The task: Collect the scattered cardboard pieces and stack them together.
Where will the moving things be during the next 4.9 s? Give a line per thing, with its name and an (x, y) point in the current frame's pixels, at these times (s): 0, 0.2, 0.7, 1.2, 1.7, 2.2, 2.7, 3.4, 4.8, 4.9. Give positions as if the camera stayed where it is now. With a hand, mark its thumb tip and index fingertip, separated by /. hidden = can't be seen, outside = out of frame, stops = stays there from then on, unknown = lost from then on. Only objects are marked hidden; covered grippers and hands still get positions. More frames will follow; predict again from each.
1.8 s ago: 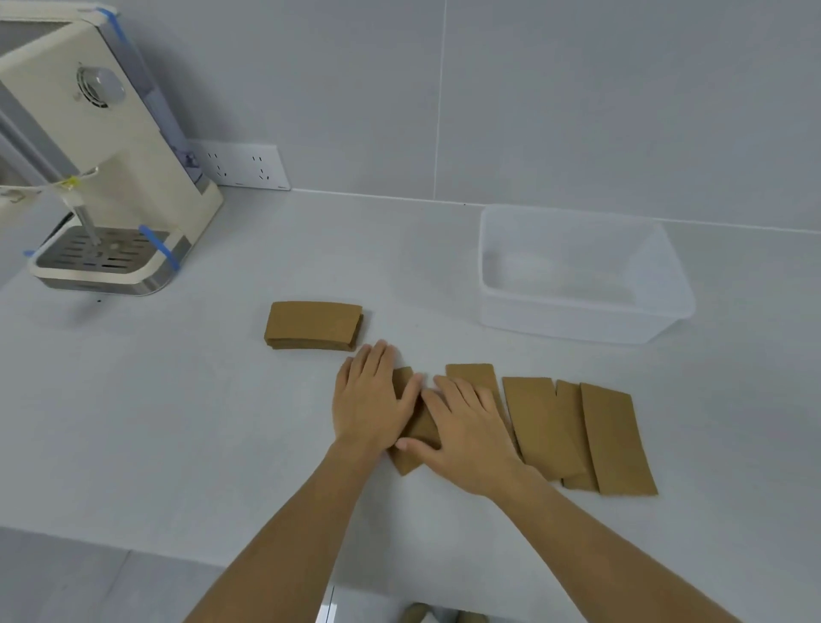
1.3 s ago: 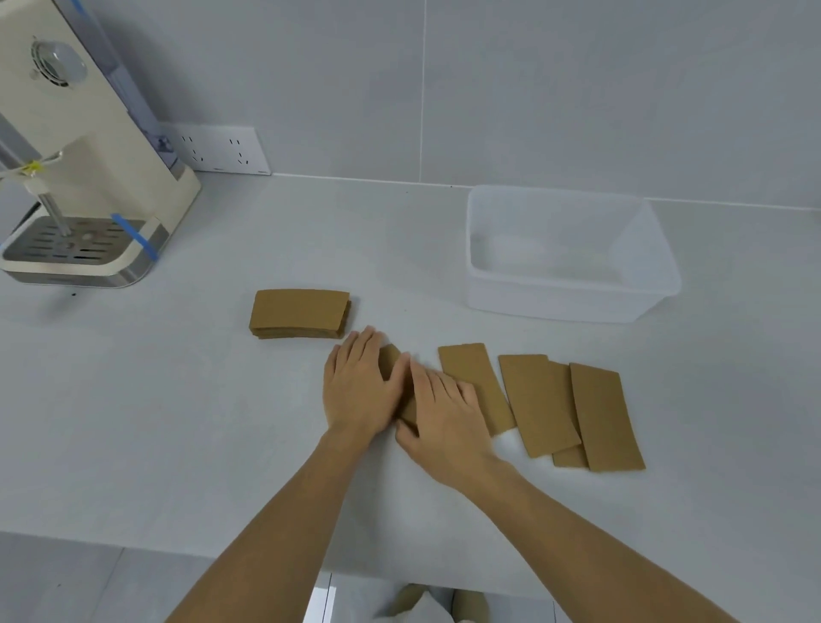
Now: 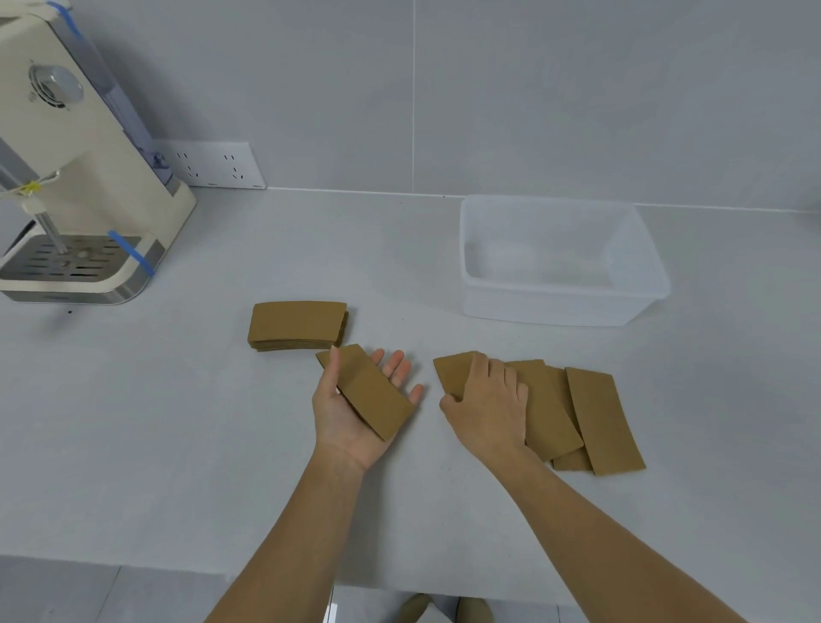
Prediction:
brown cardboard sleeve bunch: (368, 390) (370, 392) (394, 372) (427, 392) (438, 394) (443, 390) (435, 385) (508, 407) (461, 394) (468, 399)
brown cardboard sleeve: (460, 383) (450, 371) (407, 379) hidden hidden hidden hidden hidden hidden hidden
brown cardboard sleeve: (544, 411) (544, 411) (544, 411) (544, 411) (552, 399) (501, 366) hidden hidden hidden hidden
brown cardboard sleeve: (604, 421) (604, 421) (604, 421) (604, 421) (604, 421) (604, 421) (604, 421) (598, 412) (456, 385) (462, 390)
left hand: (341, 345)/(390, 349) (348, 345)/(397, 351) (398, 343)/(432, 347) (424, 344)/(450, 357) (430, 344)/(459, 358) (434, 338)/(476, 347) (459, 368)/(479, 362) (497, 356)/(520, 364) (456, 357)/(486, 360) (462, 360)/(491, 363)
right hand: (452, 386)/(473, 360) (438, 376)/(461, 343) (384, 385)/(396, 355) (488, 361)/(523, 337) (515, 383)/(538, 360) (450, 351)/(468, 333) (431, 385)/(434, 375) (577, 397)/(627, 366) (448, 400)/(465, 382) (456, 400)/(470, 389)

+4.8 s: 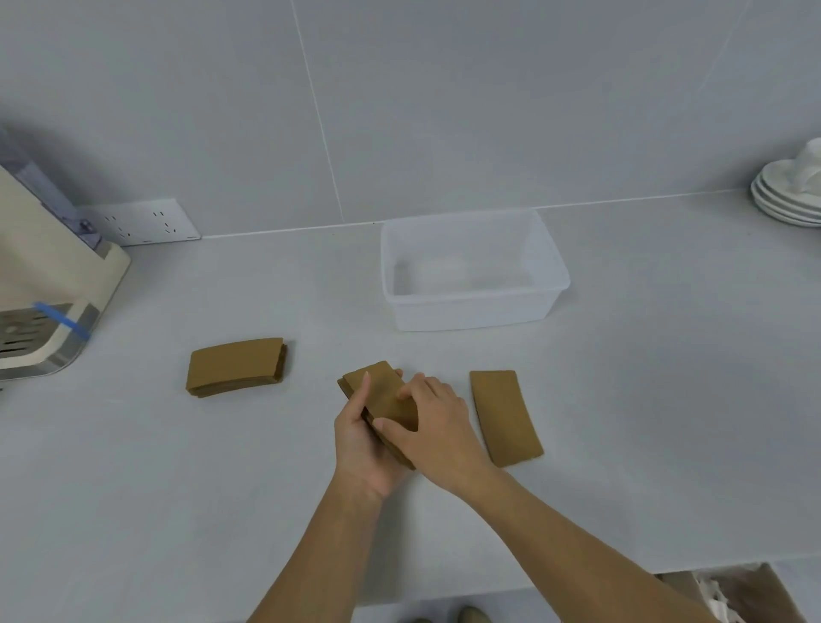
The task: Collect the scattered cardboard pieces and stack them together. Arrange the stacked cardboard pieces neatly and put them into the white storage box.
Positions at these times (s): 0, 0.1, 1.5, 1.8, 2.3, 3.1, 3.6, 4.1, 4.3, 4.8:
brown cardboard sleeve bunch: (382, 406) (389, 410) (395, 410) (386, 412) (390, 396) (403, 422) (428, 425) (424, 388) (416, 337) (395, 350)
brown cardboard sleeve: (505, 416) (505, 416) (476, 394) (422, 373) hidden hidden hidden hidden hidden hidden
left hand: (377, 372)/(409, 370) (384, 374)/(414, 372) (377, 369)/(410, 366) (371, 366)/(411, 367) (379, 363)/(420, 361) (426, 408)/(438, 377) (453, 422)/(473, 393) (403, 350)/(451, 366) (357, 344)/(402, 340) (355, 369)/(370, 359)
right hand: (375, 414)/(394, 395) (382, 412)/(400, 400) (465, 396)/(489, 361) (414, 384)/(434, 352) (394, 419)/(403, 394) (420, 355)/(416, 340) (424, 373)/(413, 348) (440, 348)/(441, 335) (446, 306)/(449, 298) (427, 323)/(428, 316)

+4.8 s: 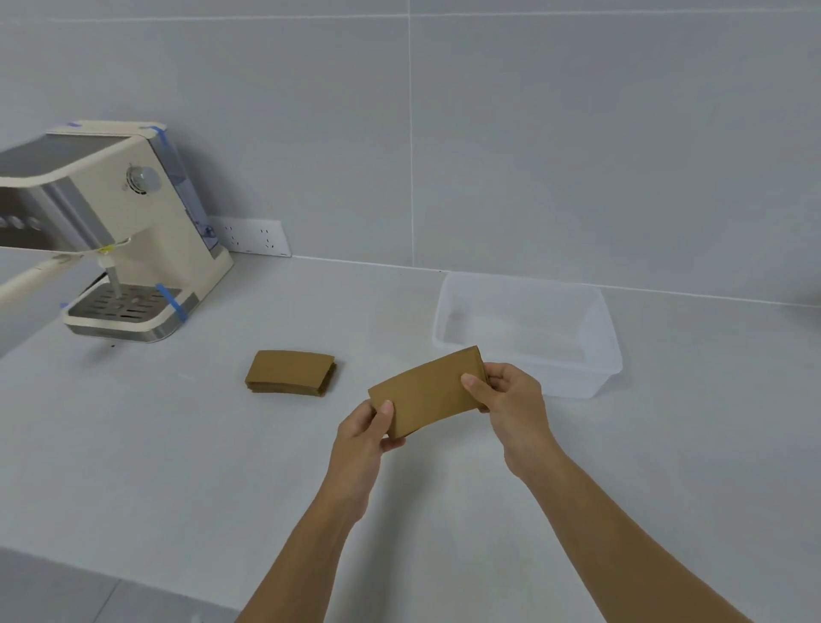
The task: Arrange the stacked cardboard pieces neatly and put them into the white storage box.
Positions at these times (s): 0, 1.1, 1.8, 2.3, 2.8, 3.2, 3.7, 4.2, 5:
brown cardboard sleeve bunch: (428, 392) (280, 343) (289, 365) (280, 366) (282, 342) (293, 338) (300, 366) (299, 367) (296, 356)
left hand: (388, 400)/(404, 394) (242, 328)/(250, 330) (259, 348)/(256, 355) (272, 352)/(254, 357) (272, 348)/(283, 329) (281, 356)/(278, 325) (275, 337)/(285, 348) (275, 342)/(283, 333) (265, 330)/(277, 344)
right hand: (464, 374)/(467, 367) (308, 337)/(309, 340) (310, 354)/(331, 358) (297, 356)/(319, 359) (299, 337)/(305, 333) (304, 349)/(318, 322) (335, 338)/(326, 348) (327, 339)/(324, 340) (331, 330)/(319, 339)

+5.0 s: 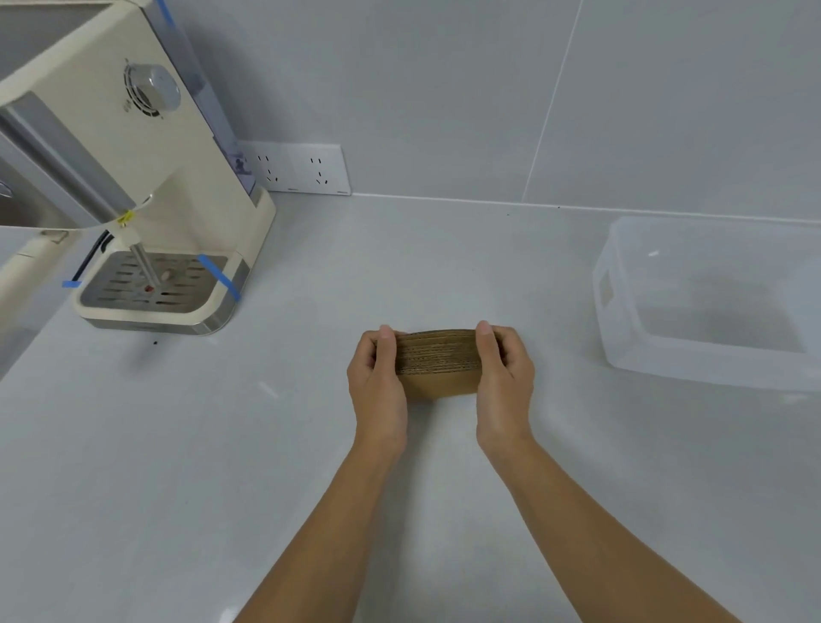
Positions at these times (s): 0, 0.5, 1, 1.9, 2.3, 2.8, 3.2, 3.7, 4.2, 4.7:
brown cardboard sleeve bunch: (437, 364) (436, 373) (427, 375) (436, 370) (448, 352) (570, 256) (768, 197) (774, 245) (708, 274) (705, 274)
left hand: (383, 326)/(407, 346) (403, 342)/(410, 346) (407, 406)/(396, 357) (399, 394)/(395, 350) (410, 367)/(399, 330) (517, 262)/(503, 223) (700, 197)/(688, 165) (734, 234)/(737, 239) (676, 266)/(671, 269) (665, 272)/(672, 270)
right hand: (480, 322)/(469, 338) (473, 337)/(465, 356) (473, 339)/(466, 356) (474, 394)/(477, 352) (492, 368)/(516, 349) (626, 274)/(663, 262) outside outside (742, 280)/(735, 282) (738, 274)/(731, 282)

